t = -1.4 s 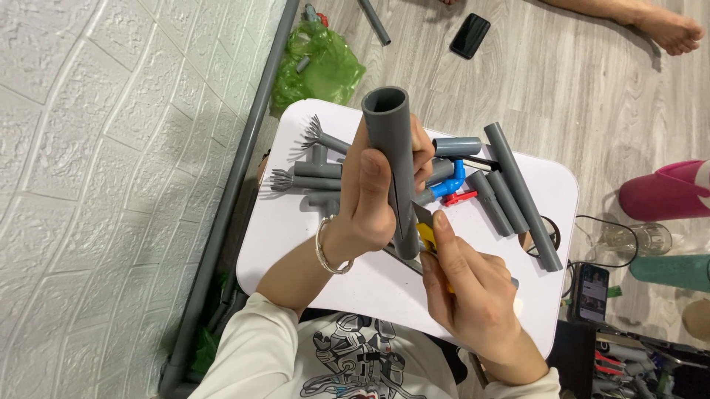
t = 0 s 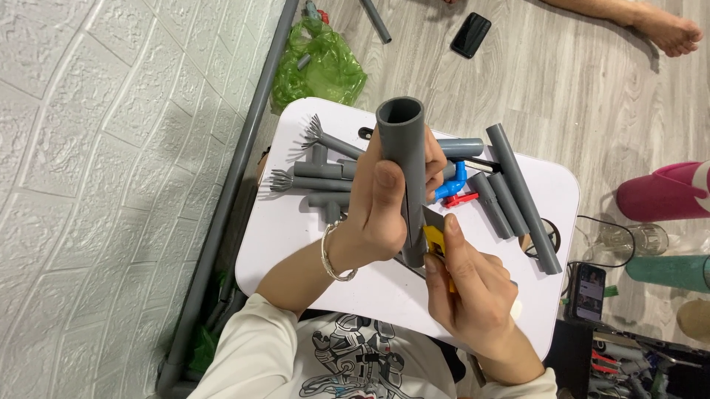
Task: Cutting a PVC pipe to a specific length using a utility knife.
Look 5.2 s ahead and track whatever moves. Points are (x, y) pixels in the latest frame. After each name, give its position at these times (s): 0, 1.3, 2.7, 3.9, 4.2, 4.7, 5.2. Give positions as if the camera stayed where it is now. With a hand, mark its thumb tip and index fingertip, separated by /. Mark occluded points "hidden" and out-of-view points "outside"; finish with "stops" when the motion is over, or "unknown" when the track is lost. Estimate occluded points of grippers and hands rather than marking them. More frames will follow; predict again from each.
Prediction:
gray slitted PVC pipe: (409, 181) (399, 173) (430, 191) (406, 176) (397, 173) (398, 175) (407, 181)
left hand: (396, 168)/(429, 166) (380, 161)/(421, 151) (422, 181)/(450, 158) (388, 159)/(425, 157) (376, 158)/(417, 158) (375, 163)/(417, 163) (392, 171)/(425, 169)
right hand: (433, 256)/(452, 216) (428, 256)/(442, 214) (447, 254)/(469, 217) (432, 254)/(447, 212) (429, 256)/(442, 214) (429, 256)/(443, 215) (433, 257)/(450, 217)

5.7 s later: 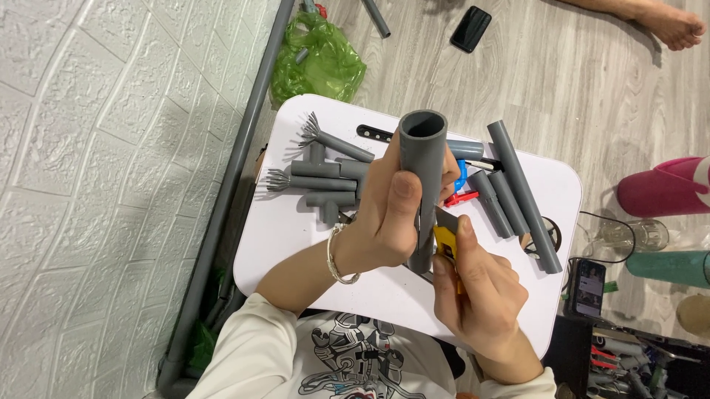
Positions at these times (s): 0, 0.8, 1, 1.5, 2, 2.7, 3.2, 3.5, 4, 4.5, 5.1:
gray slitted PVC pipe: (427, 188) (429, 188) (430, 187) (429, 187) (419, 183) (406, 176) (400, 173) (399, 174) (406, 178) (414, 183) (429, 186)
yellow utility knife: (446, 242) (447, 242) (447, 242) (448, 242) (441, 240) (432, 242) (430, 243) (429, 244) (433, 243) (437, 243) (446, 240)
left hand: (418, 177)/(446, 170) (419, 177)/(451, 158) (422, 177)/(454, 149) (422, 174)/(453, 145) (412, 168)/(444, 151) (386, 161)/(423, 162) (379, 156)/(420, 158) (377, 161)/(417, 164) (395, 165)/(425, 162) (403, 168)/(433, 168) (422, 172)/(451, 155)
right hand: (443, 254)/(465, 218) (444, 257)/(467, 220) (444, 257)/(468, 220) (446, 257)/(470, 219) (439, 253)/(460, 214) (431, 258)/(446, 217) (429, 259)/(442, 217) (427, 261)/(441, 217) (431, 259)/(446, 216) (434, 256)/(455, 218) (443, 253)/(465, 214)

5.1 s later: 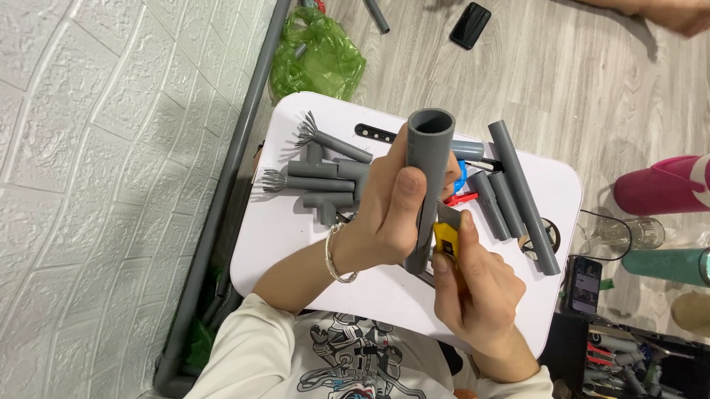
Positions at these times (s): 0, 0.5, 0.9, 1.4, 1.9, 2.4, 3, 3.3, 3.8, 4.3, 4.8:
gray slitted PVC pipe: (430, 186) (415, 179) (410, 178) stops
left hand: (424, 172)/(452, 155) (402, 162)/(429, 165) (396, 160)/(428, 161) (395, 162)/(426, 163) (394, 169)/(426, 166) (397, 166)/(429, 164) stops
right hand: (442, 253)/(466, 214) (432, 253)/(452, 212) (431, 257)/(448, 214) (432, 256)/(449, 215) stops

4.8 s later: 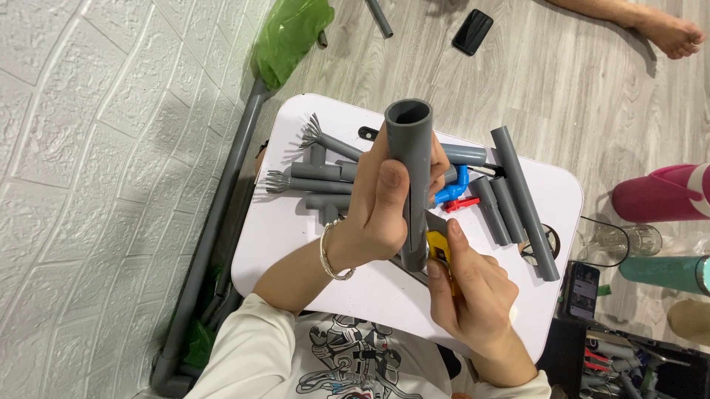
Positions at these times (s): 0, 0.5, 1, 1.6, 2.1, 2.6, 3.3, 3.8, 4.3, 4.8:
gray slitted PVC pipe: (415, 182) (423, 185) (431, 187) (434, 191) (421, 195) (442, 201) (448, 208) (440, 202) (427, 178) (513, 137)
yellow utility knife: (438, 247) (441, 246) (444, 245) (445, 248) (478, 259) (453, 249) (472, 235) (492, 241) (470, 240) (503, 225)
left hand: (405, 167)/(436, 162) (415, 171)/(448, 156) (422, 174)/(456, 164) (421, 171)/(456, 181) (409, 140)/(469, 131) (443, 163)/(478, 138) (449, 172)/(497, 134) (437, 164)/(479, 143) (413, 136)/(432, 108) (485, 201)/(507, 140)
right hand: (434, 259)/(455, 220) (436, 258)/(460, 219) (441, 258)/(465, 221) (439, 262)/(463, 220) (466, 265)/(490, 215) (451, 258)/(465, 220) (468, 241)/(491, 203) (483, 245)/(511, 210) (444, 256)/(461, 204) (458, 233)/(464, 208)

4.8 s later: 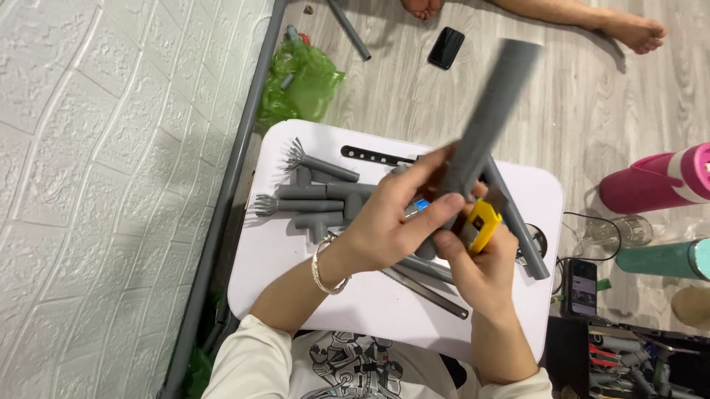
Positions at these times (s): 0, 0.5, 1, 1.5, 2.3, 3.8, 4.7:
gray slitted PVC pipe: (477, 144) (455, 123) (483, 144) (496, 154) (502, 163) (499, 167) (495, 196)
yellow utility knife: (481, 226) (488, 224) (462, 223) (464, 228) (465, 229) (469, 228) (508, 236)
left hand: (455, 205)/(469, 147) (432, 220)/(436, 119) (449, 231)/(457, 141) (455, 239)/(465, 155) (463, 243)/(472, 155) (424, 234)/(467, 157) (467, 248)/(469, 190)
right hand: (440, 238)/(443, 214) (465, 227)/(488, 203) (458, 231)/(478, 197) (462, 237)/(481, 203) (464, 237)/(483, 205) (469, 233)/(490, 205) (515, 247)/(538, 218)

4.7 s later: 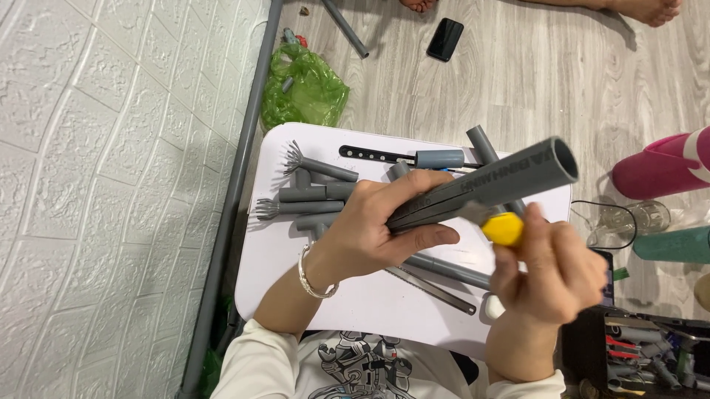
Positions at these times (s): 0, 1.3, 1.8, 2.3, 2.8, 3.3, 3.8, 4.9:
gray slitted PVC pipe: (481, 188) (467, 174) (468, 179) (463, 172) (466, 190) (458, 180) (457, 197) (461, 166)
yellow utility knife: (503, 228) (490, 222) (467, 228) (461, 228) (472, 232) (461, 231) (508, 230) (477, 219)
left hand: (457, 243)/(455, 184) (454, 249)/(457, 166) (450, 238)/(456, 179) (445, 241)/(453, 168) (456, 244)/(451, 191) (446, 243)/(449, 188) (455, 248)/(443, 211) (421, 225)/(450, 145)
right hand: (510, 239)/(532, 208) (491, 225)/(515, 197) (469, 230)/(491, 202) (462, 231)/(480, 204) (473, 233)/(494, 205) (462, 230)/(478, 207) (513, 232)/(537, 203) (468, 229)/(496, 191)

